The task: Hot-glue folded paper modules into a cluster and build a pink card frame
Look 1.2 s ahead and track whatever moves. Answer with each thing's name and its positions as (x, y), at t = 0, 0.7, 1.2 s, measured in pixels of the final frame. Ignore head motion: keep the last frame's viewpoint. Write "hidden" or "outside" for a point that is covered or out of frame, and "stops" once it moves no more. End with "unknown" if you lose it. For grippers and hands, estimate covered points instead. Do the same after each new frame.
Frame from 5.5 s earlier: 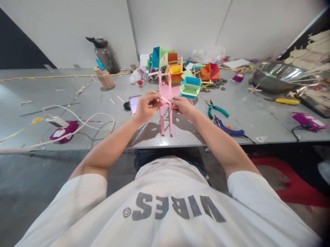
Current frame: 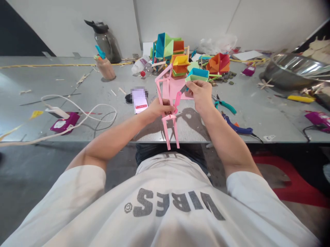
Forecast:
pink utility knife: (179, 97) (176, 90) (175, 89)

